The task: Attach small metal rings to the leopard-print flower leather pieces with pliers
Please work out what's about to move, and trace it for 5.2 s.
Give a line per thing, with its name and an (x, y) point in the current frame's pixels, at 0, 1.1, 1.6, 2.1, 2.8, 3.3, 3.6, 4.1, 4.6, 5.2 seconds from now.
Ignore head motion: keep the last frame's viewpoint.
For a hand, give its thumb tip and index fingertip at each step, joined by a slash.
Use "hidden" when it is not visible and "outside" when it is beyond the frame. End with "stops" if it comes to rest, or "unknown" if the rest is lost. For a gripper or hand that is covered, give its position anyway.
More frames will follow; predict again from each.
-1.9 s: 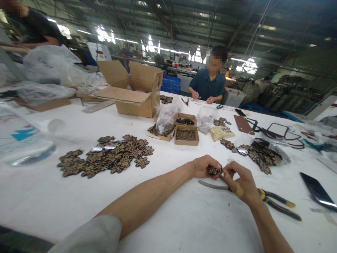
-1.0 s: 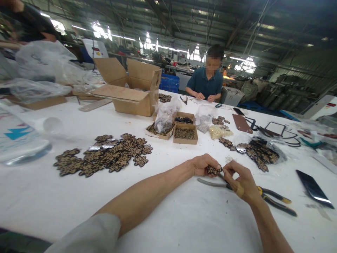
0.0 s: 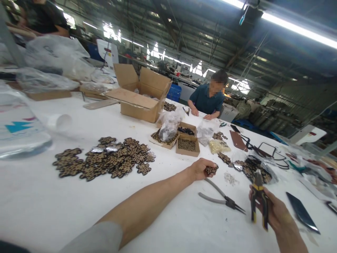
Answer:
yellow-and-black handled pliers: (259, 193) (242, 173) (238, 172) (236, 170) (236, 171) (238, 172) (239, 173) (241, 175) (252, 175) (262, 178)
leopard-print flower leather piece: (210, 171) (215, 168) (217, 161) (218, 161) (219, 163) (221, 165) (222, 166) (223, 167) (224, 165) (228, 174)
left hand: (217, 167)/(214, 168) (222, 165)/(219, 166) (224, 161)/(222, 163) (225, 163)/(224, 164) (226, 165)/(226, 166) (228, 166)/(228, 167) (228, 168)/(229, 168) (230, 169)/(231, 170) (232, 167)/(233, 167) (235, 174)/(238, 173)
right hand: (261, 190)/(254, 188) (234, 176)/(234, 169) (229, 175)/(231, 163) (228, 176)/(230, 163) (230, 176)/(231, 165) (233, 177)/(232, 169) (234, 175)/(233, 171) (235, 176)/(234, 172) (240, 173)/(245, 165) (248, 173)/(249, 168)

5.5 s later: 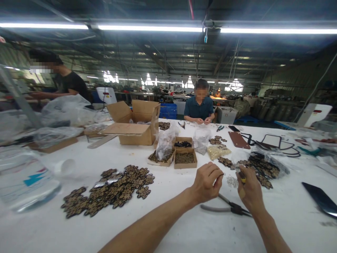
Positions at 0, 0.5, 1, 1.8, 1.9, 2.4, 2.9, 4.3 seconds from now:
yellow-and-black handled pliers: (242, 176) (235, 179) (235, 179) (238, 182) (238, 182) (239, 178) (243, 181) (229, 190)
left hand: (222, 179)/(226, 177) (223, 178)/(227, 177) (224, 180)/(226, 180) (226, 183)/(228, 183) (226, 183)/(228, 183) (224, 179)/(226, 178) (225, 179)/(226, 180) (222, 190)/(223, 190)
right hand: (239, 176)/(239, 167) (237, 181)/(232, 167) (238, 182)/(233, 168) (235, 177)/(237, 176) (235, 177)/(237, 177) (240, 178)/(237, 166) (231, 181)/(232, 173) (229, 190)/(226, 181)

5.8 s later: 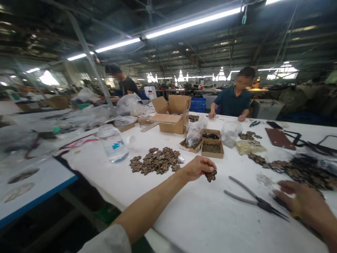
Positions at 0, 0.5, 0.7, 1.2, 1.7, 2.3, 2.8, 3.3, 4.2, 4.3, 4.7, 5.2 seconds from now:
leopard-print flower leather piece: (211, 174) (222, 190) (223, 192) (223, 195) (216, 193) (216, 192) (216, 195) (218, 194) (220, 188) (220, 188) (219, 186) (221, 188)
left hand: (213, 171)/(215, 168) (226, 185)/(228, 185) (225, 187)/(229, 187) (228, 191)/(230, 188) (223, 189)/(225, 185) (223, 189)/(224, 185) (223, 192)/(225, 187) (225, 193)/(224, 185) (225, 189)/(225, 185) stops

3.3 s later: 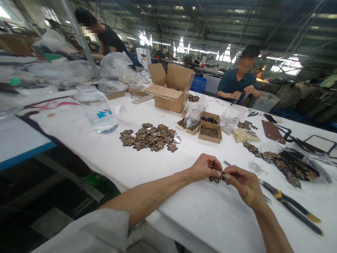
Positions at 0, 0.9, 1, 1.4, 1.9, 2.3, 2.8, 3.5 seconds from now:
leopard-print flower leather piece: (216, 178) (218, 173) (218, 173) (218, 170) (221, 173) (219, 175) (218, 175) (247, 155)
left hand: (224, 178)/(222, 170) (224, 174)/(224, 170) (224, 174)/(225, 170) (225, 174)/(225, 170) (227, 175)/(226, 168) (224, 173)/(221, 164) (225, 175)/(222, 166) (218, 162)/(217, 160)
right hand: (227, 176)/(225, 174) (226, 177)/(225, 174) (226, 177)/(226, 174) (227, 177)/(227, 172) (229, 176)/(228, 172) (229, 176)/(226, 172) (229, 173)/(227, 175) (255, 150)/(257, 154)

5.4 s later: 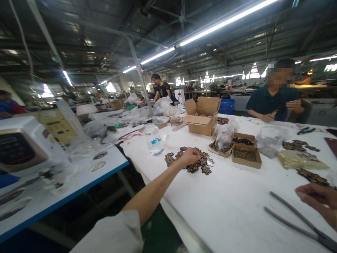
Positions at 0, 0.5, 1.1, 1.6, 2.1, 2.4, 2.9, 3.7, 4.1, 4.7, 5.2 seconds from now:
leopard-print flower leather piece: hidden hidden outside outside (295, 181) (293, 183) (293, 182) (281, 177) (282, 179) (279, 181) (281, 189)
small metal ring: hidden hidden hidden hidden hidden hidden hidden hidden hidden (298, 187) (294, 194)
left hand: (203, 158)/(201, 158) (260, 158)/(260, 157) (276, 172)/(277, 174) (280, 172)/(279, 171) (292, 183)/(289, 181) (299, 188)/(296, 183) (297, 183)/(290, 181) (289, 176)/(283, 175) (289, 179)/(283, 177) (287, 183)/(290, 183) (291, 194)/(295, 194)

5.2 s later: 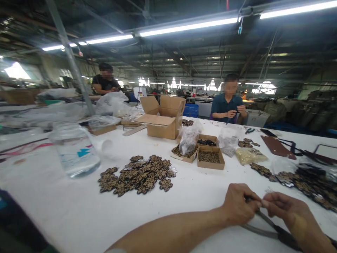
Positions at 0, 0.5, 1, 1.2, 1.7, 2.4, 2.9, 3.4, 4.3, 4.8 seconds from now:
gray-handled needle-nose pliers: (277, 233) (260, 221) (260, 230) (262, 234) (247, 217) (264, 204) (260, 192) (252, 195) (247, 198) (247, 198)
leopard-print flower leather piece: (252, 201) (232, 174) (229, 175) (229, 175) (227, 175) (227, 175) (238, 184) (233, 188) stops
small metal ring: (262, 203) hidden hidden hidden hidden hidden hidden (234, 170) (237, 168) (238, 169)
left hand: (260, 204)/(263, 202) (233, 175)/(235, 176) (229, 174)/(231, 175) (230, 174)/(231, 174) (228, 172)/(229, 172) (228, 173)/(228, 173) (238, 184)/(239, 183) (237, 171)/(235, 171) (238, 170)/(238, 169) (240, 169)/(238, 167)
right hand: (260, 200)/(263, 202) (261, 231)/(252, 199) (275, 247)/(244, 221) outside/(245, 234) (242, 224)/(250, 216) (263, 204)/(258, 199) (267, 217)/(252, 184) (274, 231)/(245, 191) (271, 237)/(240, 195) (272, 238)/(240, 196)

